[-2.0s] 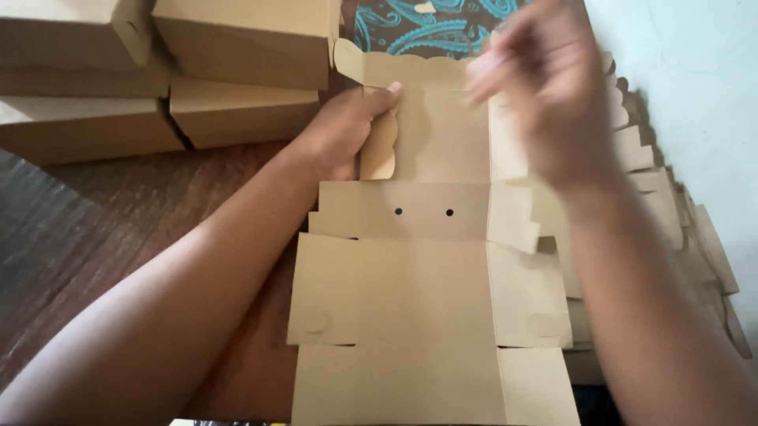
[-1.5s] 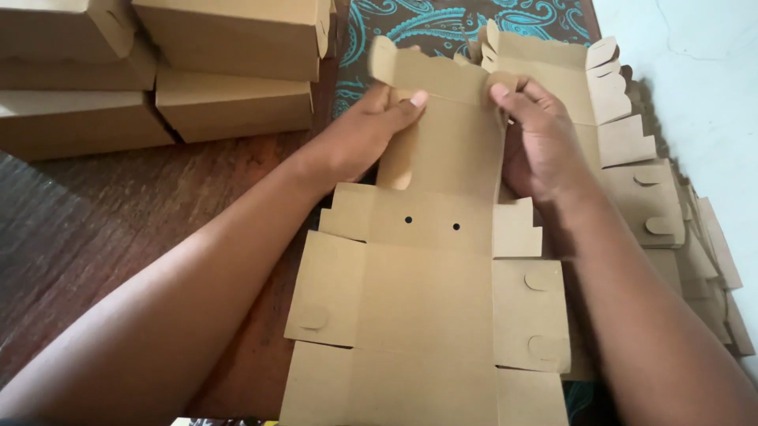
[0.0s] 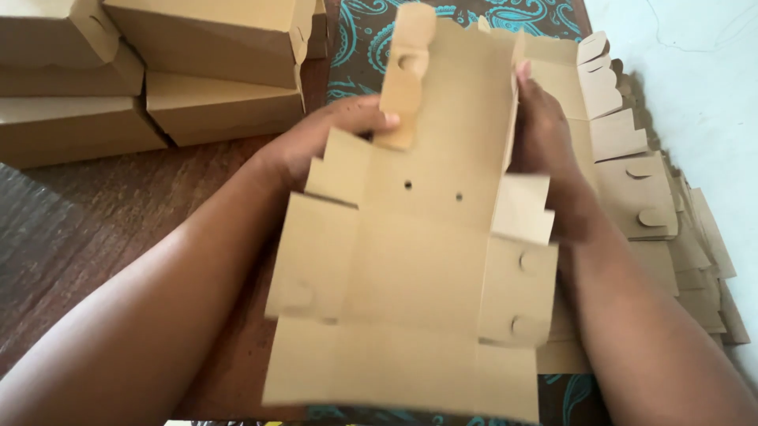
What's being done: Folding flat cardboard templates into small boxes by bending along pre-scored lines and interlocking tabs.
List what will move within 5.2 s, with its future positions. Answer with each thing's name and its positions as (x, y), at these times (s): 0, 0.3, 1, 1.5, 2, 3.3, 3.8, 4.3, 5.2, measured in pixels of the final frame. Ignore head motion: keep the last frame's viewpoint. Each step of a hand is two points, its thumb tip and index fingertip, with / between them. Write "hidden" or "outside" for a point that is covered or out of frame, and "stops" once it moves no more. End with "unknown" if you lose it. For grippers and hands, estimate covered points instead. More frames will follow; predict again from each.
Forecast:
brown cardboard box template: (424, 225) (436, 191) (418, 190) (443, 194) (446, 177) (429, 195) (420, 188) (420, 181) (405, 184)
left hand: (396, 122)/(410, 130) (389, 95)/(424, 135) (388, 135)/(397, 161) (363, 96)/(414, 148) (387, 170)/(411, 153) (380, 300)/(385, 297) (381, 361)/(382, 311) (389, 305)/(361, 314) (363, 261)/(375, 234)
right hand: (523, 63)/(517, 124) (505, 82)/(491, 96) (550, 103)/(499, 117) (502, 122)/(479, 116) (525, 128)/(495, 127) (558, 328)/(538, 267) (475, 360)/(489, 296) (454, 360)/(457, 311) (462, 265)/(465, 244)

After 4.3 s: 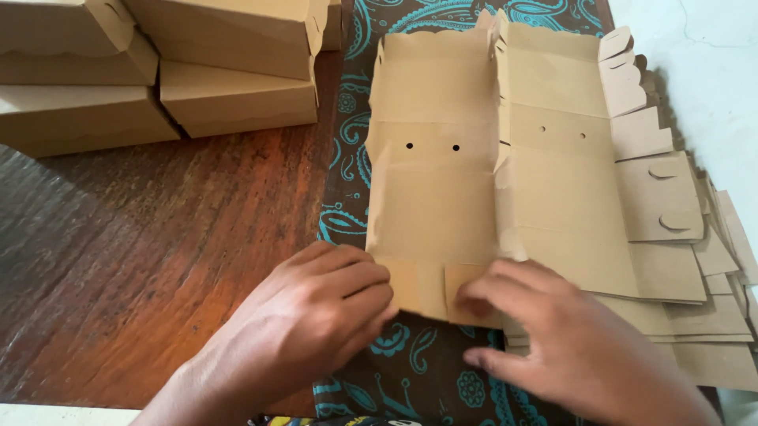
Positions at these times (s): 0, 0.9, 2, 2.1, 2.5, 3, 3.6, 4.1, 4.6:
brown cardboard box template: (434, 178) (418, 180) (413, 177) (411, 172) (411, 182) (407, 189) (404, 186) (404, 176) (397, 188)
left hand: (400, 304)/(371, 312) (373, 258)/(386, 230) (367, 260)/(378, 248) (388, 238)/(374, 235) (379, 218)/(357, 162) (379, 204)/(368, 178) (376, 197)/(366, 166) (378, 196)/(397, 176) (394, 258)/(402, 185)
right hand: (464, 361)/(467, 311) (474, 264)/(478, 242) (458, 256)/(452, 234) (472, 239)/(472, 225) (463, 219)/(495, 196) (458, 211)/(466, 181) (454, 183)/(462, 158) (432, 180)/(422, 147) (417, 262)/(407, 195)

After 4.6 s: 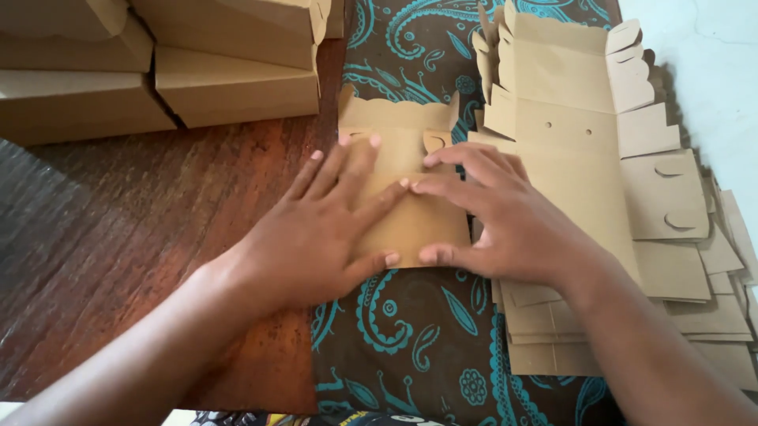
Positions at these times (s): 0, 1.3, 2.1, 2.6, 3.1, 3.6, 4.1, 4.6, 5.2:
brown cardboard box template: (403, 183) (404, 203) (410, 198) (417, 230) (406, 260) (411, 260) (416, 250) (418, 242) (419, 234)
left hand: (398, 255)/(407, 180) (392, 197)/(388, 129) (386, 193)/(388, 142) (180, 15)/(360, 105) (427, 130)/(442, 118) (462, 131)/(477, 124) (445, 117)/(468, 100) (437, 98)/(459, 87) (438, 103)/(459, 96)
right hand: (421, 259)/(412, 191) (424, 159)/(430, 159) (433, 169)/(431, 138) (580, 85)/(559, 85) (457, 140)/(454, 115) (469, 116)/(467, 111) (479, 105)/(484, 97) (483, 105)/(491, 86) (481, 105)/(489, 93)

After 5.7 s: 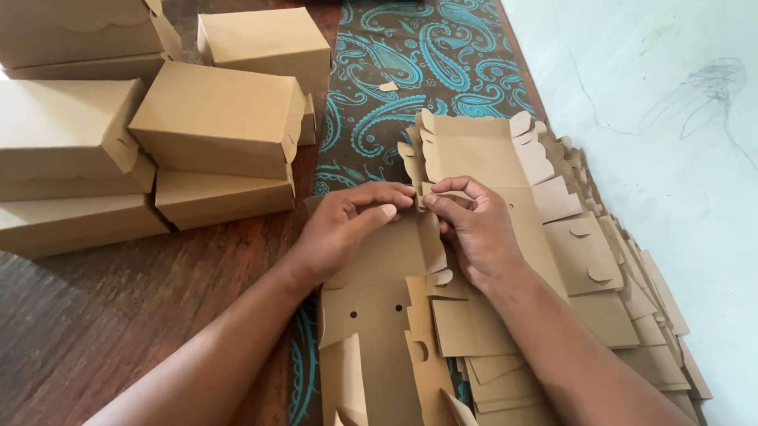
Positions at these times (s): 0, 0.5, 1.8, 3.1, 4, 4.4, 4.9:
brown cardboard box template: (379, 317) (378, 317) (378, 320) (375, 321) (392, 316) (394, 321) (384, 323)
left hand: (392, 208)/(408, 200) (392, 211)/(409, 204) (396, 215)/(414, 211) (395, 212)/(407, 209) (361, 204)/(356, 182) (335, 199)/(351, 174) (345, 192)/(342, 203)
right hand: (425, 202)/(432, 192) (428, 203)/(431, 192) (424, 203)/(427, 192) (413, 209)/(416, 205) (462, 202)/(451, 195) (356, 226)/(347, 175) (358, 208)/(366, 198)

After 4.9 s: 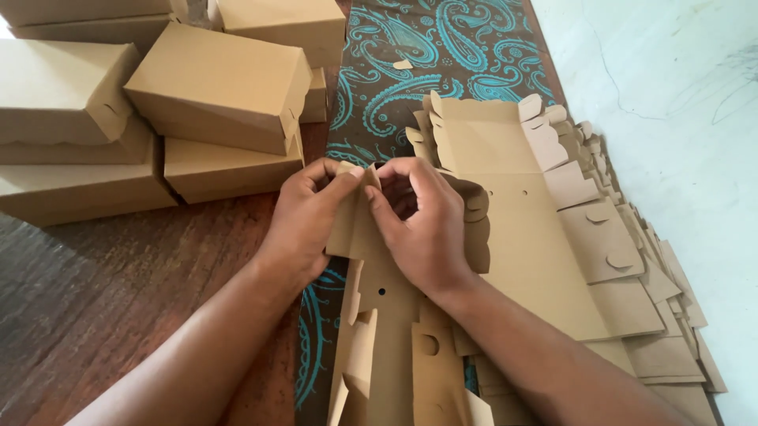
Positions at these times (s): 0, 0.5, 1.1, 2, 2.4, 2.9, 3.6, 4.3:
brown cardboard box template: (397, 302) (394, 300) (395, 298) (395, 300) (396, 300) (403, 270) (397, 296) (402, 289)
left hand: (358, 168)/(355, 180) (366, 177)/(362, 187) (365, 180)/(362, 187) (364, 177)/(363, 180) (375, 185)/(362, 173) (359, 123)/(351, 123) (438, 250)/(438, 256) (452, 280)/(442, 280)
right hand: (372, 184)/(381, 174) (371, 190)/(372, 176) (380, 182)/(377, 172) (375, 186)/(374, 173) (377, 190)/(367, 179) (566, 111)/(544, 103) (470, 317)/(465, 283) (462, 288)/(467, 281)

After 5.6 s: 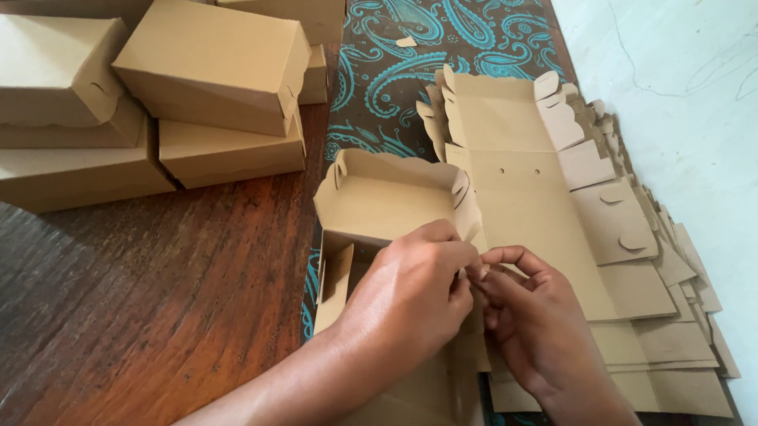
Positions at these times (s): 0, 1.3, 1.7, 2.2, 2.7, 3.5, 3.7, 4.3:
brown cardboard box template: (400, 278) (512, 233) (445, 236) (446, 230) (440, 225) (452, 231) (449, 231) (476, 231)
left hand: (451, 282)/(472, 280) (433, 200)/(415, 172) (403, 210)/(361, 213) (374, 214)/(370, 213) (377, 206)/(373, 221) (397, 188)/(393, 195) (388, 183)/(382, 187) (379, 235)/(396, 192)
right hand: (478, 271)/(486, 264) (583, 167)/(572, 123) (505, 209)/(520, 167) (384, 228)/(377, 212) (397, 210)/(394, 194) (371, 250)/(361, 250) (374, 241)/(402, 228) (386, 212)/(415, 190)

